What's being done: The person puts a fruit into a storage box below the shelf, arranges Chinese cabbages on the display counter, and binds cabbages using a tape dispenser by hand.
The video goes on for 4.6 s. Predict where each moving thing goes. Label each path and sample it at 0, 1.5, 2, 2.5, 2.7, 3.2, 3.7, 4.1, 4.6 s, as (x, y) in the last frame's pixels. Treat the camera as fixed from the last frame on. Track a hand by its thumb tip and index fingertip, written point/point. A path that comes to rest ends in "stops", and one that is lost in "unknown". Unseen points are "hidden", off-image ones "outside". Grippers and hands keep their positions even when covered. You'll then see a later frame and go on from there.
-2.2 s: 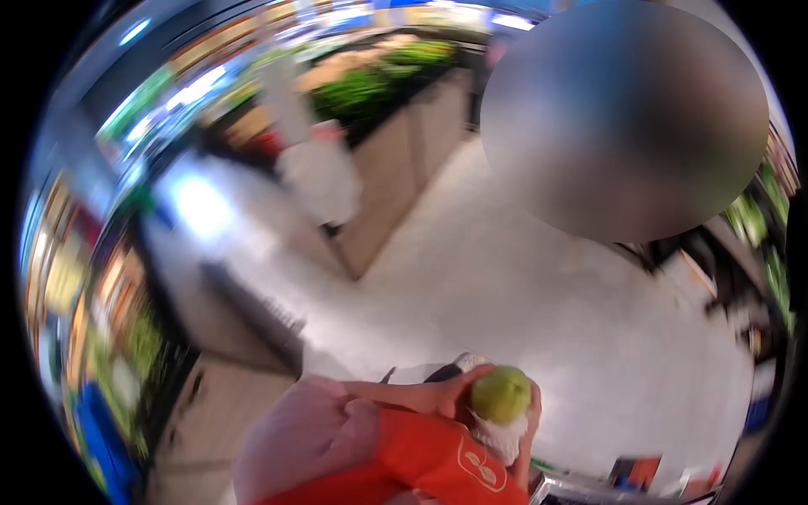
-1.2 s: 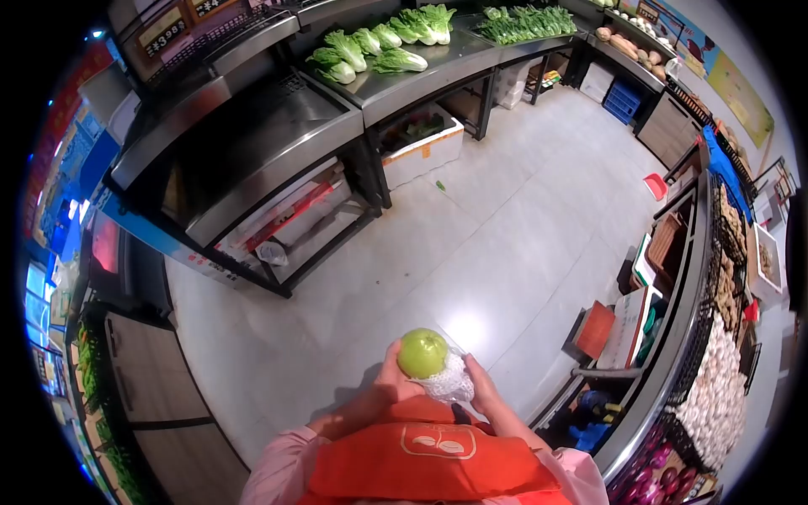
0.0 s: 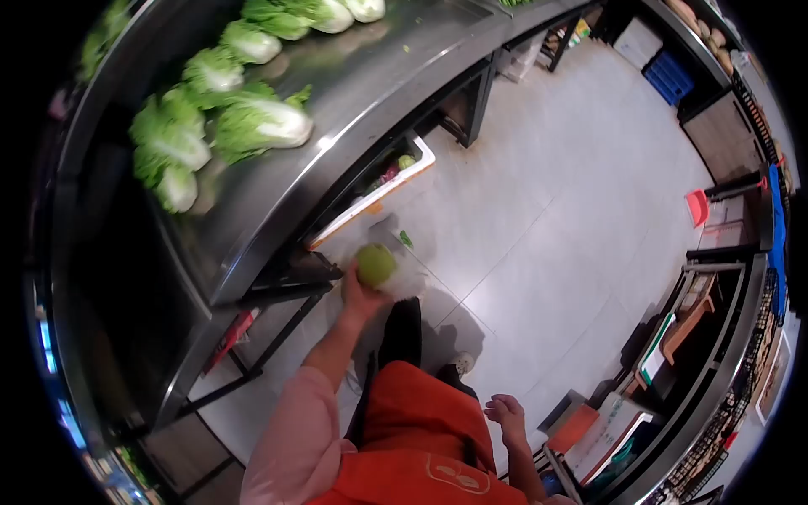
green fruit in foam net: (375, 265) (394, 136) hidden hidden hidden hidden hidden hidden hidden
small green leaf scrap: (405, 239) (420, 218) hidden hidden hidden hidden hidden hidden hidden
Chinese cabbage: (261, 125) (261, 125) (261, 125) (261, 125) (261, 125) (261, 125) (255, 116) (243, 102) (217, 44)
left hand: (353, 262)/(378, 256) (422, 223)/(422, 213) (377, 191)/(376, 175) (400, 311)/(403, 298) (380, 318)/(387, 307) (315, 176)/(325, 181) (255, 95)/(259, 113) (264, 90)/(254, 100) (235, 47)/(215, 62)
right hand: (496, 402)/(493, 398) (446, 330)/(443, 331) (452, 306)/(449, 308) (420, 382)/(419, 382) (431, 349)/(430, 352) (426, 107)/(425, 108) (284, 95)/(290, 102) (246, 87)/(254, 87) (224, 41)/(233, 26)

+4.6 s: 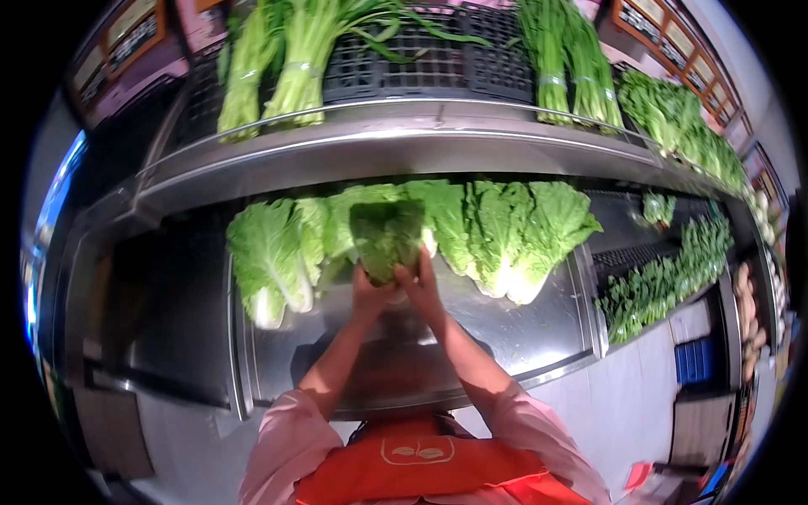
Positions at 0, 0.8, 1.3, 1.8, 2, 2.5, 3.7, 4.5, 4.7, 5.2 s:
Chinese cabbage: (256, 284) (256, 284) (256, 284) (256, 284) (256, 284) (256, 284) (268, 285) (270, 268) (267, 267) (266, 316)
Chinese cabbage: (283, 252) (283, 252) (283, 252) (283, 252) (283, 252) (283, 252) (283, 252) (283, 252) (318, 272) (324, 305)
Chinese cabbage: (549, 237) (549, 237) (543, 235) (552, 235) (548, 236) (548, 238) (539, 251) (541, 242) stops
left hand: (402, 282)/(373, 256) (386, 301)/(358, 286) (363, 366)/(365, 366) (337, 277)/(338, 273) (332, 262)/(332, 259) (313, 272)/(315, 264) (251, 230)/(257, 234) (289, 307)/(247, 283) (289, 306)/(251, 285) (283, 338)/(269, 330)
right hand: (398, 270)/(415, 243) (543, 308)/(542, 301) (560, 249)/(550, 242) (568, 244)/(568, 241) (568, 243)/(570, 238) (579, 237)/(578, 231) (582, 221)/(575, 216) (341, 328)/(352, 298) (316, 308)/(336, 282) (324, 338)/(336, 320)

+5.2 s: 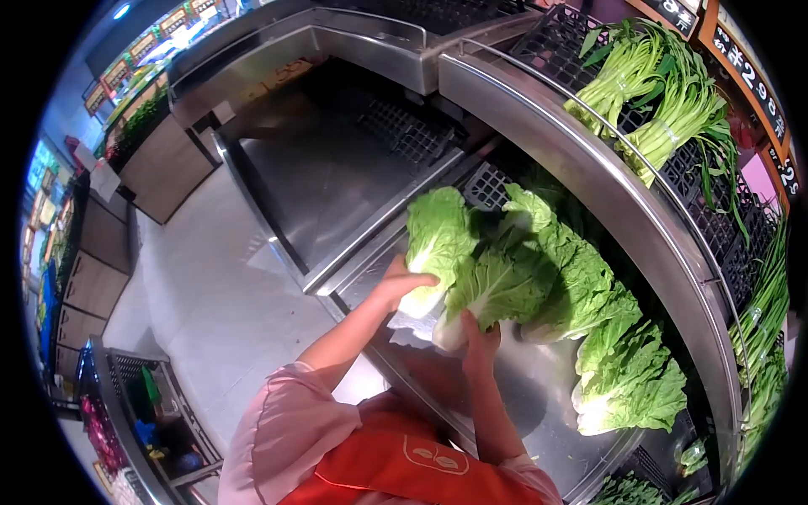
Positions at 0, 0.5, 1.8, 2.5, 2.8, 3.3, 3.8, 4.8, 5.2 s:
Chinese cabbage: (436, 246) (316, 196) (301, 174) (301, 174) (301, 174) (301, 174) hidden hidden hidden
Chinese cabbage: (492, 290) (385, 205) (341, 197) stops
Chinese cabbage: (612, 356) (612, 356) (612, 356) (612, 363) (605, 388) (503, 332) (268, 146) (296, 151) (295, 160)
Chinese cabbage: (634, 394) (634, 394) (634, 394) (642, 402) (640, 423) (583, 404) (337, 158) (322, 173) (323, 177)
left hand: (434, 278)/(422, 257) (304, 231)/(304, 209) (543, 391)/(549, 376) (604, 407)/(596, 379) (586, 434)/(584, 400) (457, 422)/(448, 361) (256, 194)/(254, 174) (262, 159)/(257, 146) (502, 328)/(510, 278)
right hand: (466, 314)/(481, 307) (340, 249)/(361, 234) (589, 423)/(598, 435) (616, 419)/(628, 417) (596, 453)/(612, 446) (478, 435)/(518, 427) (280, 202)/(314, 190) (324, 211)/(350, 194) (533, 396)/(538, 395)

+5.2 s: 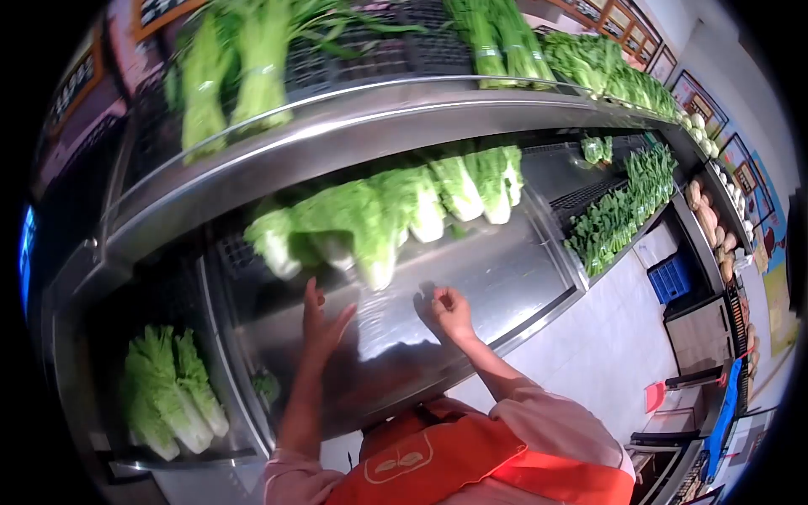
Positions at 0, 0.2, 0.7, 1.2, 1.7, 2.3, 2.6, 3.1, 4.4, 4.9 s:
Chinese cabbage: (370, 236) (382, 223) (366, 232) (514, 253) (578, 172) (558, 168) stops
Chinese cabbage: (420, 205) (420, 205) (420, 205) (420, 205) (420, 205) (420, 205) (420, 205) (420, 205) (448, 180) (477, 238)
Chinese cabbage: (457, 187) (457, 187) (457, 187) (457, 187) (457, 187) (488, 182) (496, 176) (554, 245) (507, 320) (507, 320)
Chinese cabbage: (495, 183) (495, 183) (495, 183) (495, 183) (495, 183) (495, 183) (495, 183) (495, 183) (501, 166) (552, 191)
left hand: (349, 310)/(310, 282) (411, 255)/(356, 236) (393, 245)/(346, 239) (533, 282)/(508, 244) (528, 212)/(496, 198) (516, 205)/(486, 194) (528, 196)/(490, 194) (557, 282)/(535, 250) (478, 191)/(444, 191) (489, 285)/(454, 258)
right hand: (434, 301)/(434, 296) (480, 301)/(479, 295) (494, 300)/(491, 294) (523, 280)/(510, 264) (584, 168)/(573, 167) (552, 162)/(556, 169) (560, 160)/(580, 161) (570, 254)/(553, 251) (510, 175)/(528, 150) (559, 224)/(558, 195)

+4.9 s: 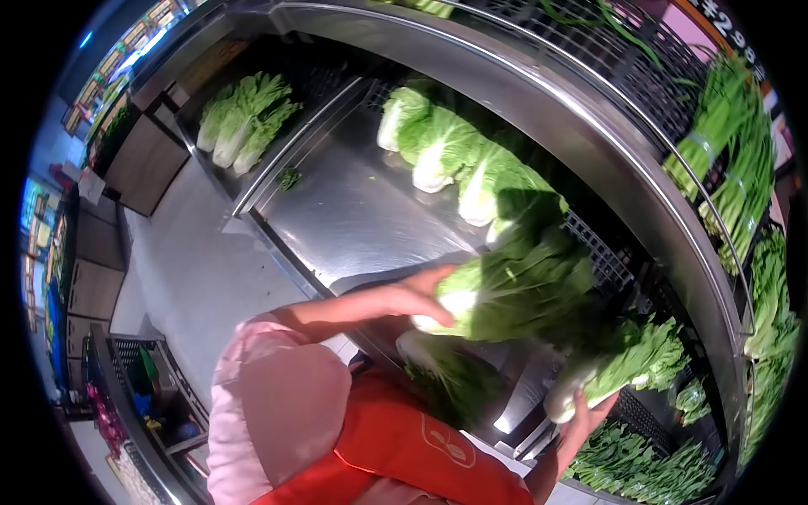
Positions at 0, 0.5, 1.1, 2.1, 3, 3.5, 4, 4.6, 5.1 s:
Chinese cabbage: (403, 120) (403, 120) (403, 120) (403, 120) (403, 120) (405, 117) (406, 115) (345, 115) (316, 155)
Chinese cabbage: (442, 151) (442, 151) (442, 151) (442, 151) (442, 151) (442, 151) (444, 141) (395, 162) (373, 216)
Chinese cabbage: (486, 184) (486, 184) (486, 184) (506, 198) (458, 290) (442, 285) stops
Chinese cabbage: (524, 208) (524, 208) (524, 208) (540, 244) (530, 380) (548, 366) stops
Chinese cabbage: (511, 293) (313, 202) (291, 185) stops
Chinese cabbage: (621, 366) (374, 261) (354, 294) stops
left hand: (451, 323)/(470, 274) (272, 232)/(289, 197) (290, 207)/(306, 158) (510, 233)/(498, 204) (410, 287)/(454, 253) (406, 133)/(388, 110) (401, 129)/(404, 99) (316, 126)/(335, 114) (274, 164)/(296, 146)
right hand: (577, 389)/(615, 373) (385, 312)/(397, 247) (391, 299)/(411, 245) (531, 253)/(576, 245) (515, 417)/(556, 389) (467, 230)/(508, 214) (422, 143)/(466, 136) (390, 194)/(428, 153) (394, 236)/(388, 200)

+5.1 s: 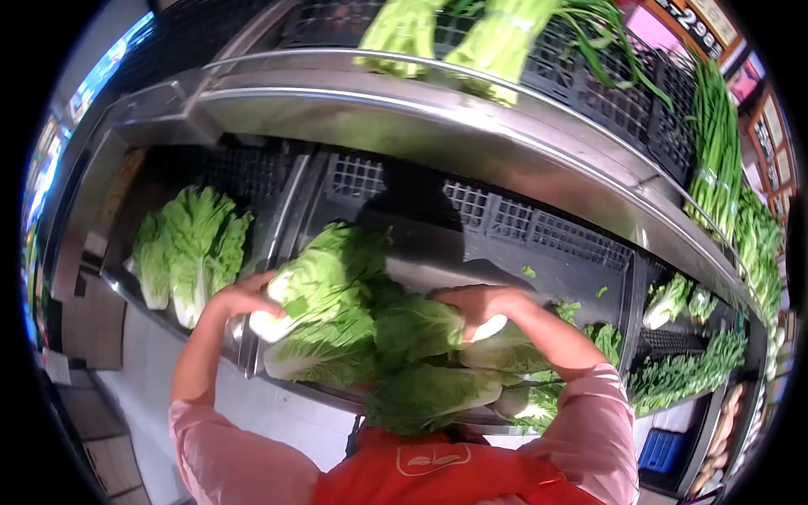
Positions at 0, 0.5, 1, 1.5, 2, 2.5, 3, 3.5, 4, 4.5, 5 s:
Chinese cabbage: (316, 280) (316, 278) (323, 269) (288, 268) (401, 263) (377, 212) (361, 211) (361, 215) (351, 209) (354, 214) (353, 221)
Chinese cabbage: (429, 326) (440, 316) (440, 316) (440, 316) (440, 316) (440, 316) (419, 318) (452, 302) (487, 268) (420, 233) (424, 238)
Chinese cabbage: (322, 351) (322, 351) (322, 351) (322, 351) (322, 351) (322, 351) (322, 351) (322, 351) (322, 351) (322, 351) (339, 353)
black plastic grid panel: (555, 235) (568, 246) (566, 241) (563, 248) (571, 263) (562, 264) (545, 279) stops
left hand: (282, 320)/(282, 278) (295, 326)/(271, 278) (286, 316)/(269, 271) (230, 326)/(216, 262) (329, 316)/(321, 249) (352, 261)/(319, 225) (346, 265)/(310, 232) (351, 267)/(303, 215) (343, 255)/(313, 219) (357, 265)/(314, 223) (311, 385)/(302, 320)
right hand: (469, 339)/(433, 301) (517, 238)/(526, 214) (507, 234)/(512, 204) (508, 261)/(509, 234) (507, 278)/(506, 256) (503, 283)/(504, 257) (469, 339)/(456, 283) (500, 326)/(493, 275) (492, 298)/(484, 284) (385, 282)/(433, 261) (407, 292)/(434, 263)

